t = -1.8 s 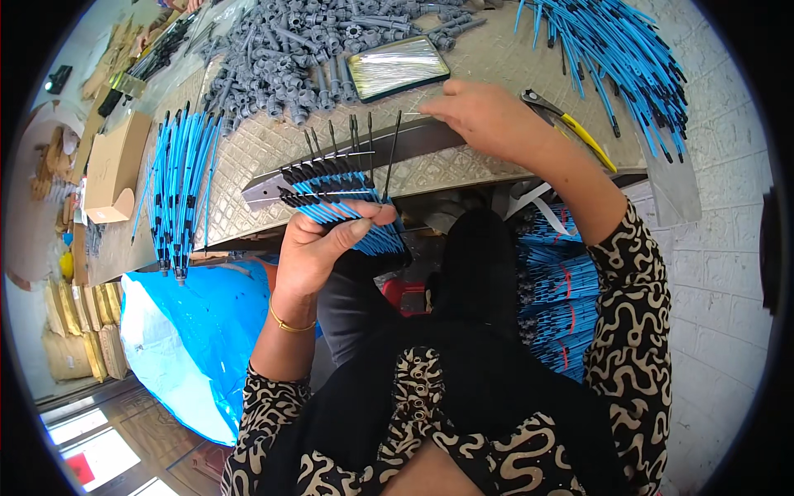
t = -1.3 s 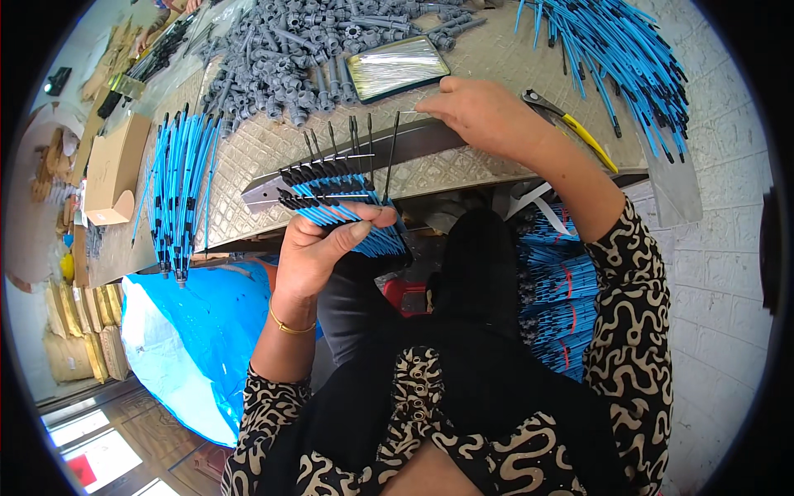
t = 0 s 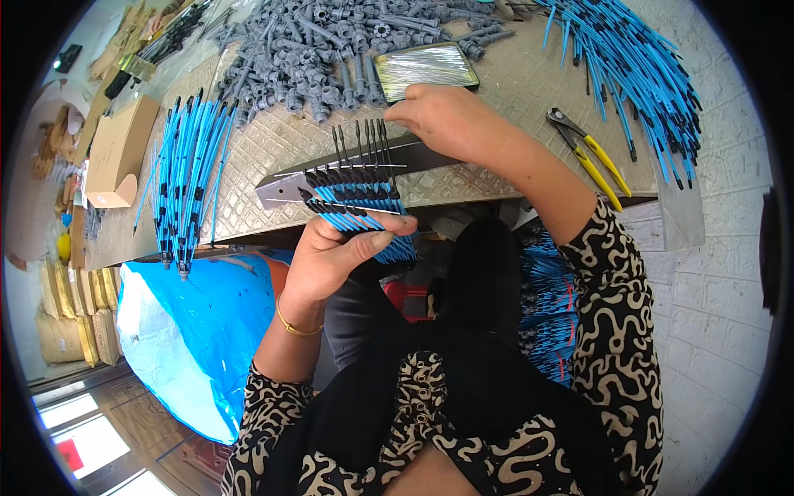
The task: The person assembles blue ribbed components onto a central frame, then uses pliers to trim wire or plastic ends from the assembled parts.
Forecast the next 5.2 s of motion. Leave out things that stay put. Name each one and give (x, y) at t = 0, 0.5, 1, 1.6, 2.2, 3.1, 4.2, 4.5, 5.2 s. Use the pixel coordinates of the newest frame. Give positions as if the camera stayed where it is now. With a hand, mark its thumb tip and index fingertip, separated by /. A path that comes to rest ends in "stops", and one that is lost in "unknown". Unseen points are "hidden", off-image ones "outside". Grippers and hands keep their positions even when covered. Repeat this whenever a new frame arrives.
bundle of blue umbrella ribs: (362, 206) (329, 206) (306, 207) (300, 215) (344, 423) (377, 384) (330, 399) (320, 407) (338, 340)
thin metal wire: (380, 119) (343, 124) (311, 127) (319, 136) (349, 360) hidden hidden hidden hidden
left hand: (386, 239)/(400, 225) (348, 244)/(364, 228) (321, 248)/(338, 231) (303, 254)/(316, 237) (341, 473)/(354, 463) (379, 409)/(378, 394) (251, 222)/(258, 208) (258, 208)/(262, 198) (236, 281)/(249, 265)
right hand: (406, 125)/(395, 117) (367, 127)/(359, 121) (318, 132)/(317, 128) (347, 155)/(327, 139) (393, 374)/(372, 366) (359, 401)/(358, 373) (308, 402)/(312, 368) (302, 405)/(309, 387) (324, 348)/(326, 343)

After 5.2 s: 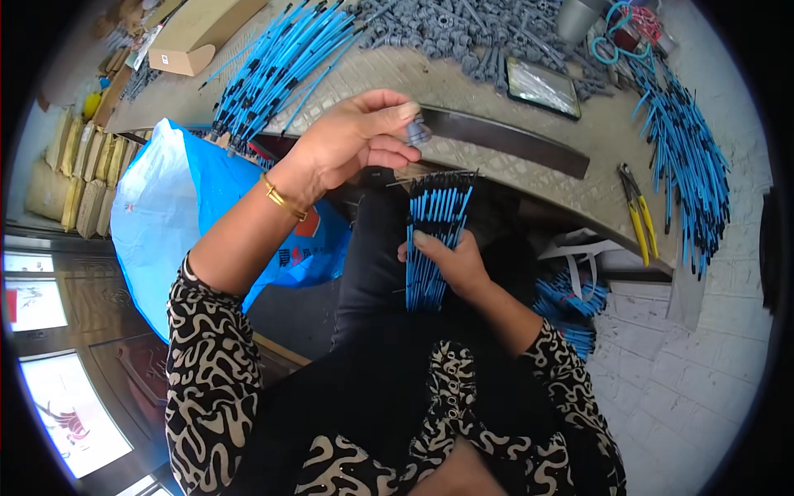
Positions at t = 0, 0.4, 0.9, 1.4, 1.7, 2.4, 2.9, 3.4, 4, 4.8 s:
bundle of blue umbrella ribs: (432, 236) (420, 243) (413, 243) (418, 236) (420, 235) (432, 238) (438, 230) (438, 240) (449, 281) (444, 265)
gray plastic hub: (418, 129) (391, 175) (377, 182) (382, 165) (390, 159) (415, 172) (428, 158) (434, 164) (459, 203) (444, 186)
left hand: (411, 105)/(416, 107) (393, 147)/(391, 149) (394, 165)/(384, 156) (390, 189)/(388, 162) (394, 183)/(397, 154) (411, 193)/(417, 163) (426, 179)/(430, 150) (432, 185)/(442, 155) (451, 211)/(471, 172) (441, 211)/(451, 182)
right hand: (416, 236)/(411, 238) (405, 241)/(399, 243) (395, 243)/(392, 244) (400, 245)/(397, 248) (406, 236)/(404, 242) (426, 232)/(410, 236) (437, 217)/(420, 222) (435, 224)/(420, 226) (454, 257)/(430, 265) (453, 238)/(458, 224)

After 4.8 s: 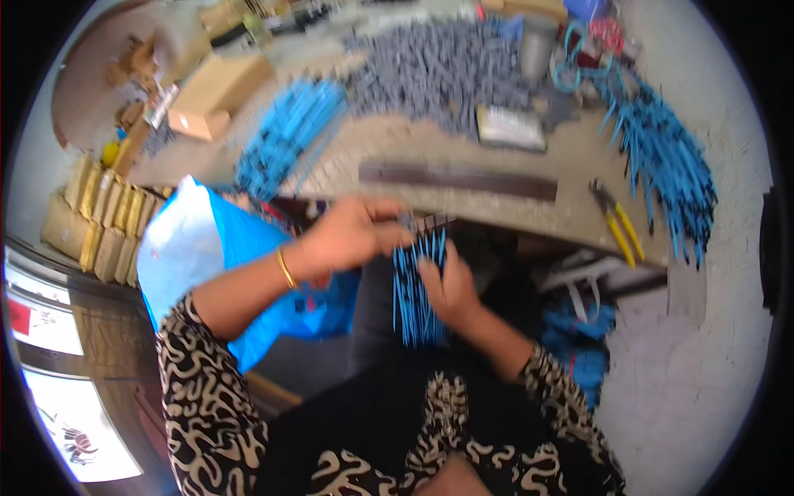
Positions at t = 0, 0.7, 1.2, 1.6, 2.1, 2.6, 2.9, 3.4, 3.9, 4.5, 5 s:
bundle of blue umbrella ribs: (418, 285) (410, 296) (433, 294) (446, 298) (475, 286) (492, 288) (492, 283) (494, 287) (482, 287) (494, 291) (495, 289)
gray plastic hub: (406, 223) (398, 230) (417, 220) (435, 243) (465, 228) (487, 232) (483, 230) (480, 232) (476, 229) (486, 231) (487, 226)
left hand: (404, 241)/(412, 220) (399, 255)/(408, 238) (424, 246)/(433, 231) (436, 259)/(451, 245) (467, 248)/(476, 234) (490, 243)/(501, 226) (485, 243)/(494, 221) (491, 244)/(488, 232) (493, 244)/(484, 230) (498, 245)/(494, 236) (496, 232)/(496, 230)
right hand: (421, 262)/(428, 253) (409, 277)/(405, 255) (434, 272)/(433, 257) (447, 273)/(437, 280) (464, 270)/(460, 265) (493, 268)/(493, 274) (493, 262)/(487, 274) (495, 264)/(491, 274) (490, 267)/(494, 270) (489, 271)/(494, 265) (494, 274)/(497, 242)

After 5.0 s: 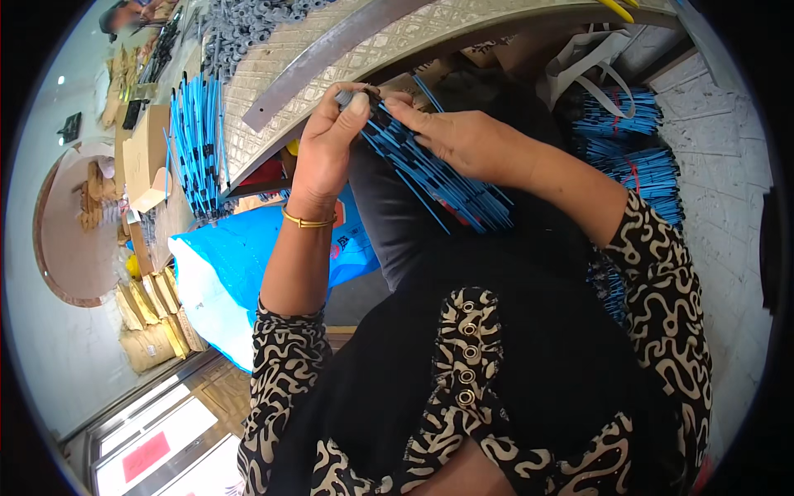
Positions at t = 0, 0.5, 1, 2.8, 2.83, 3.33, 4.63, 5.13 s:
bundle of blue umbrella ribs: (432, 171) (419, 177) (423, 184) (396, 218) (395, 222) (368, 243) (365, 242) (314, 340)
gray plastic hub: (349, 100) (342, 107) (349, 112) (293, 198) (289, 207) (332, 203) (368, 160) (261, 290)
yellow-handled pliers: (617, 7) (617, 7) (617, 7) (617, 7) (617, 7) (617, 7) (617, 7) (537, 30)
left hand: (362, 99)/(374, 91) (354, 104)/(378, 97) (377, 110)/(379, 106) (328, 182)/(317, 185) (324, 189)/(313, 192) (358, 190)/(337, 193) (393, 176)/(378, 146) (282, 306)/(264, 292)
right hand: (425, 147)/(390, 105) (433, 158)/(390, 118) (434, 163)/(386, 126) (414, 173)/(415, 174) (403, 196)/(406, 200) (356, 198)/(344, 180) (390, 152)/(383, 143) (520, 65)/outside

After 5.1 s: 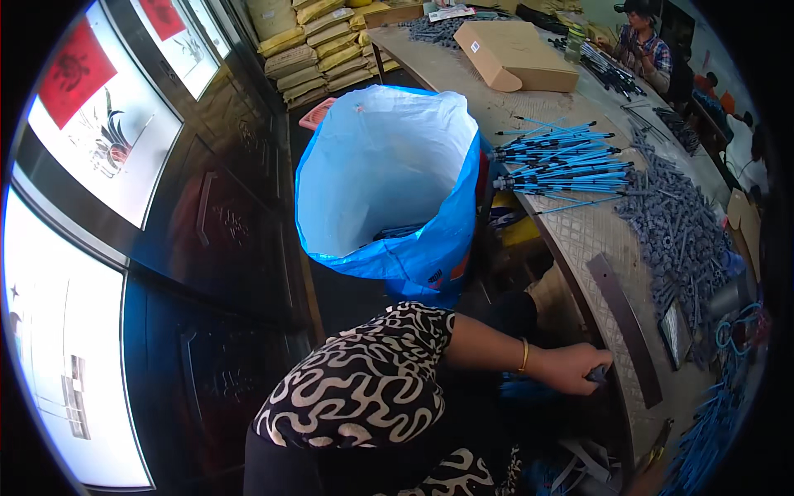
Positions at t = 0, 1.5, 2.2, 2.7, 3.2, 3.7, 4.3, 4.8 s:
bundle of blue umbrella ribs: (527, 389) (592, 403) (596, 408) (595, 407) (596, 410) stops
gray plastic hub: (598, 373) (608, 381) (609, 382) (608, 386) (607, 389) (612, 390) (610, 397) (612, 399)
yellow-handled pliers: (654, 453) (611, 407) (601, 425) (593, 430) (585, 433) (591, 432) (587, 439) (602, 436)
left hand: (589, 391)/(595, 374) (603, 396)/(610, 387) (596, 414)/(609, 401) (599, 408)/(607, 396) (596, 410)/(605, 401) (603, 411)/(613, 402) (601, 420)/(610, 409) (604, 422)/(611, 417)
right hand: (651, 455)/(663, 450) (621, 430)/(627, 420) (596, 451)/(577, 443) (593, 450)/(592, 428) (585, 449)/(573, 430) (590, 446)/(577, 437) (587, 448)/(579, 444) (604, 448)/(593, 453)

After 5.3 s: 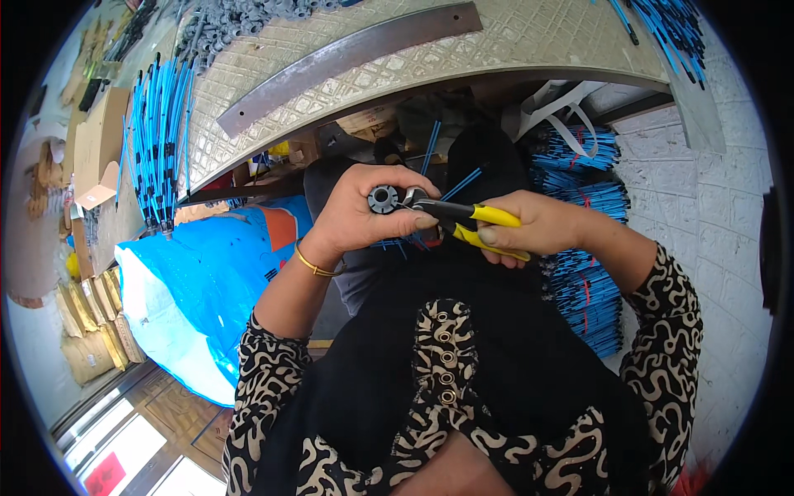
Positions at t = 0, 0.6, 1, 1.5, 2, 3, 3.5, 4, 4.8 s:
bundle of blue umbrella ribs: (407, 238) (418, 206) (378, 228) (375, 231) (396, 243) (391, 242) (377, 251) (340, 335) (330, 328)
gray plastic hub: (383, 198) (371, 159) (326, 192) (309, 207) (350, 210) (344, 214) (339, 217) (305, 271) (303, 256)
yellow-handled pliers: (469, 221) (449, 166) (396, 184) (413, 182) (364, 182) (433, 211) (438, 223) (416, 264) (449, 266)
left hand: (427, 231)/(431, 198) (427, 164)/(414, 125) (306, 206)/(359, 123) (374, 221)/(358, 201) (395, 222)/(384, 204) (390, 225)/(378, 213) (385, 246)/(366, 215) (359, 312)/(352, 270) (355, 306)/(353, 250)
right hand: (476, 239)/(473, 243) (482, 196)/(495, 177) (397, 212)/(396, 191) (426, 217)/(420, 196) (382, 217)/(384, 190) (462, 245)/(435, 213) (470, 267)/(470, 236) (420, 299)/(417, 288) (476, 348)/(442, 290)

